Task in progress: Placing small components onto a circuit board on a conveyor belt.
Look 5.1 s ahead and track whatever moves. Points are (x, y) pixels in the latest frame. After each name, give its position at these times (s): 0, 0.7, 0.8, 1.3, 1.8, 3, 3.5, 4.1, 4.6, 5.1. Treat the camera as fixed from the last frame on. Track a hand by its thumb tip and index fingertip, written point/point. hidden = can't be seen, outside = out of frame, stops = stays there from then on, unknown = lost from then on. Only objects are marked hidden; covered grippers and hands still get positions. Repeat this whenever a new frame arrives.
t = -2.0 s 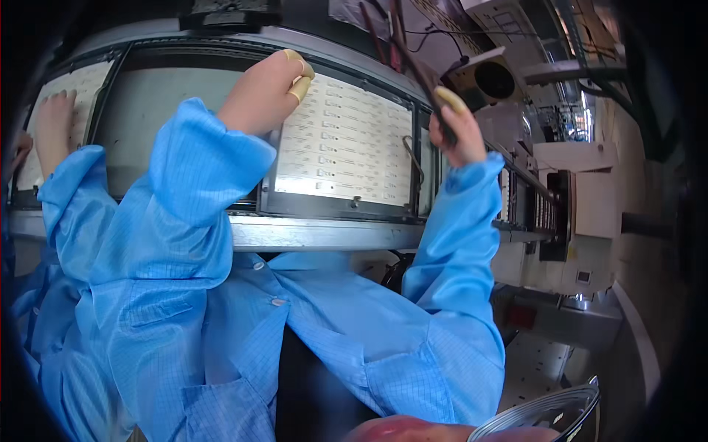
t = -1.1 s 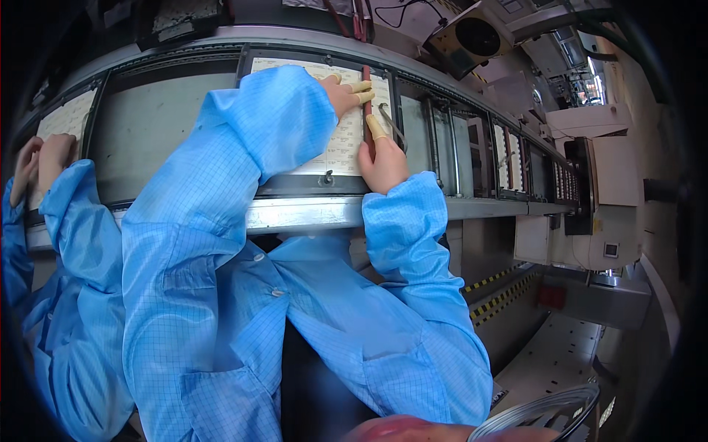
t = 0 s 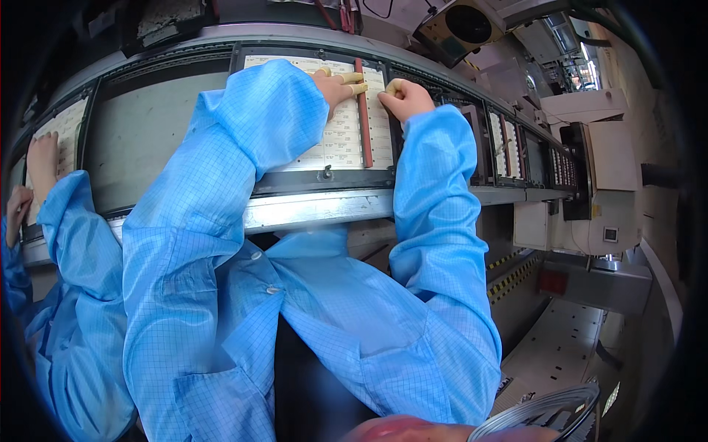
black carrier tray with white circuit board: (330, 119) (330, 119) (330, 119) (330, 119) (330, 119) (330, 119) (330, 119) (334, 113) (356, 101) (384, 124)
black carrier tray with white circuit board: (58, 149) (58, 149) (58, 149) (58, 149) (58, 149) (58, 149) (58, 149) (58, 149) (40, 161) (56, 163)
left hand: (321, 102)/(365, 86) (232, 60)/(244, 34) (218, 72)/(227, 57) (221, 94)/(222, 91) (219, 96)/(219, 91) (265, 79)/(254, 77) (268, 100)/(247, 95) (222, 103)/(232, 104) (76, 157)/(58, 157) (82, 175)/(63, 167)
right hand: (380, 98)/(386, 101) (406, 115)/(408, 104) (402, 104)/(403, 93) (289, 13)/(297, 3) outside/(226, 7) (299, 148)/(309, 111) (285, 147)/(314, 112) (275, 145)/(293, 118) (337, 134)/(355, 103) (383, 152)/(404, 134)

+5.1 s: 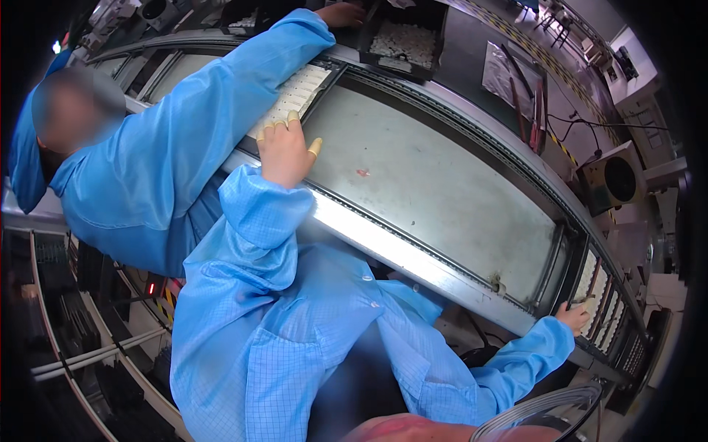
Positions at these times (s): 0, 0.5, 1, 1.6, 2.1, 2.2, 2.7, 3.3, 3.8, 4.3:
black carrier tray with white circuit board: (285, 99) (373, 144) (412, 142) stops
small white connector: hidden hidden hidden (438, 141) (472, 200) (473, 207) (444, 206) hidden hidden hidden
left hand: (315, 143)/(294, 113) (444, 238)/(451, 206) (344, 198)/(367, 177) (427, 150)/(438, 142) (441, 176)/(454, 172) (446, 178)/(455, 176) (427, 148)/(437, 138) (357, 134)/(365, 131) (356, 143)/(365, 135) (355, 158)/(365, 154)
right hand: (568, 304)/(589, 300) (558, 253)/(574, 242) (415, 136)/(417, 129) (450, 144)/(446, 135) (476, 201)/(478, 195) (470, 211)/(474, 201) (448, 210)/(450, 201) unknown

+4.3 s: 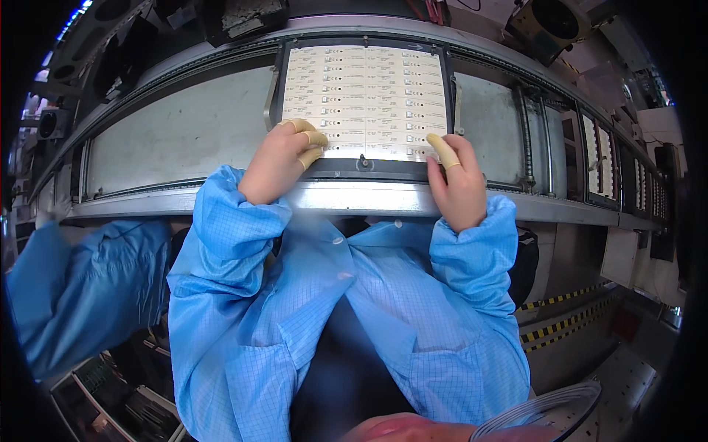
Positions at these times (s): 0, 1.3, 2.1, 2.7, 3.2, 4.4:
black hold-down bar: outside outside outside outside outside (424, 71)
left hand: (319, 152)/(326, 142) (257, 149)/(243, 140) (234, 163)/(228, 156) (232, 172)/(228, 167) (242, 153)/(240, 144) (309, 123)/(313, 101)
right hand: (434, 160)/(435, 141) (495, 85)/(491, 71) (457, 116)/(458, 95) (445, 135)/(445, 102) (472, 88)/(472, 69) (431, 111)/(433, 75)

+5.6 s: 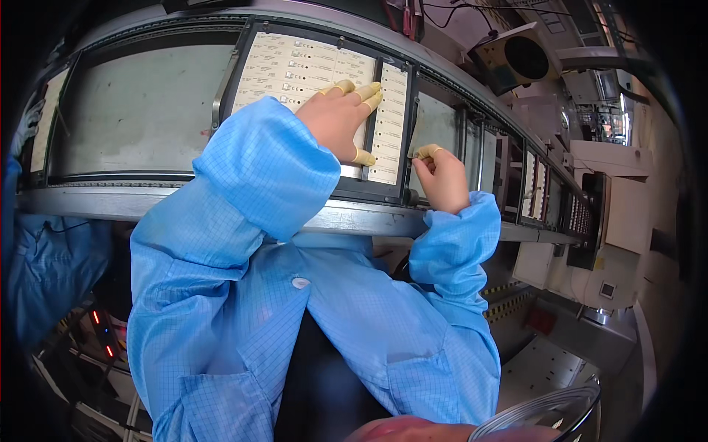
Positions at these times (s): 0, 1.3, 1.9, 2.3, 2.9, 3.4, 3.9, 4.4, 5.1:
red hold-down bar: hidden hidden outside outside (265, 30) (286, 112) (300, 75) (297, 82) (300, 83)
left hand: (366, 151)/(373, 93) (212, 153)/(203, 148) (215, 150)/(200, 140) (231, 0)/outside outside (216, 96)/(238, 81) (257, 34)/(256, 22) (265, 52)/(244, 59) (310, 89)/(298, 85)
right hand: (416, 162)/(419, 152) (525, 362)/(566, 370) (447, 162)/(462, 145) (442, 164)/(454, 149) (438, 162)/(448, 146) (338, 153)/(347, 113) (298, 139)/(313, 90) (297, 135)/(314, 98) (291, 135)/(333, 95)

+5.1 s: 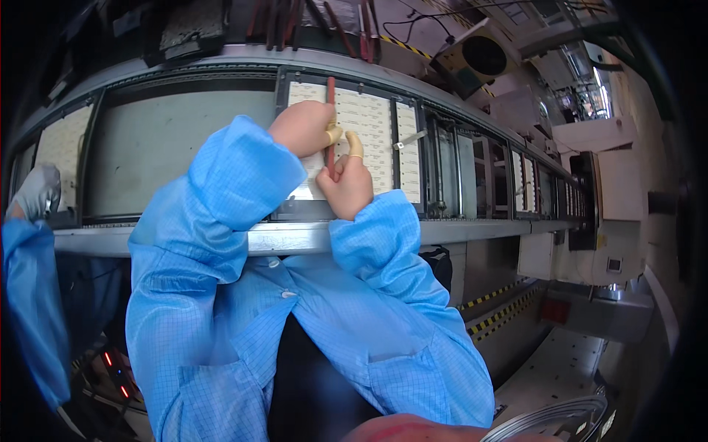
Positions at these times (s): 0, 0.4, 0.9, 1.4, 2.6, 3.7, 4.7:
black carrier tray with white circuit board: (354, 141) (354, 141) (350, 143) (340, 141) (438, 151) (382, 140) (382, 140)
black carrier tray with cream circuit board: (62, 155) (62, 155) (62, 155) (52, 161) (56, 151) (107, 141) (107, 141)
left hand: (337, 132)/(325, 128) (289, 152)/(264, 144) (250, 176)/(248, 154) (38, 163)/(31, 173) (26, 170)/(25, 181) (81, 56)/(81, 56) (76, 63)/(80, 58)
right hand: (324, 172)/(354, 135) (318, 171)/(354, 138) (268, 189)/(287, 160) (293, 182)/(339, 174) (423, 183)/(443, 193) (308, 157)/(320, 138) (301, 151)/(304, 139)

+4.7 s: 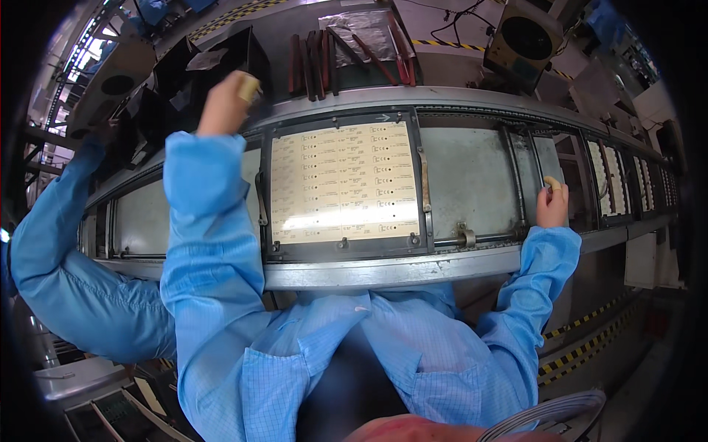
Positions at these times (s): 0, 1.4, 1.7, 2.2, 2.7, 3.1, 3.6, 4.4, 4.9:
left hand: (252, 85)/(251, 80) (319, 189)/(326, 175) (319, 185)/(321, 176) (292, 121)/(296, 115) (304, 135)/(307, 129) (302, 135)/(306, 127) (306, 134)/(308, 127) (338, 156)/(343, 147) (348, 170)/(347, 163)
right hand: (543, 189)/(545, 178) (387, 132)/(385, 125) (384, 123)/(380, 118) (385, 127)/(381, 121) (369, 137)/(368, 128) (379, 130)/(378, 125) (397, 119)/(393, 113) (393, 127)/(389, 119) (389, 124)/(389, 119)

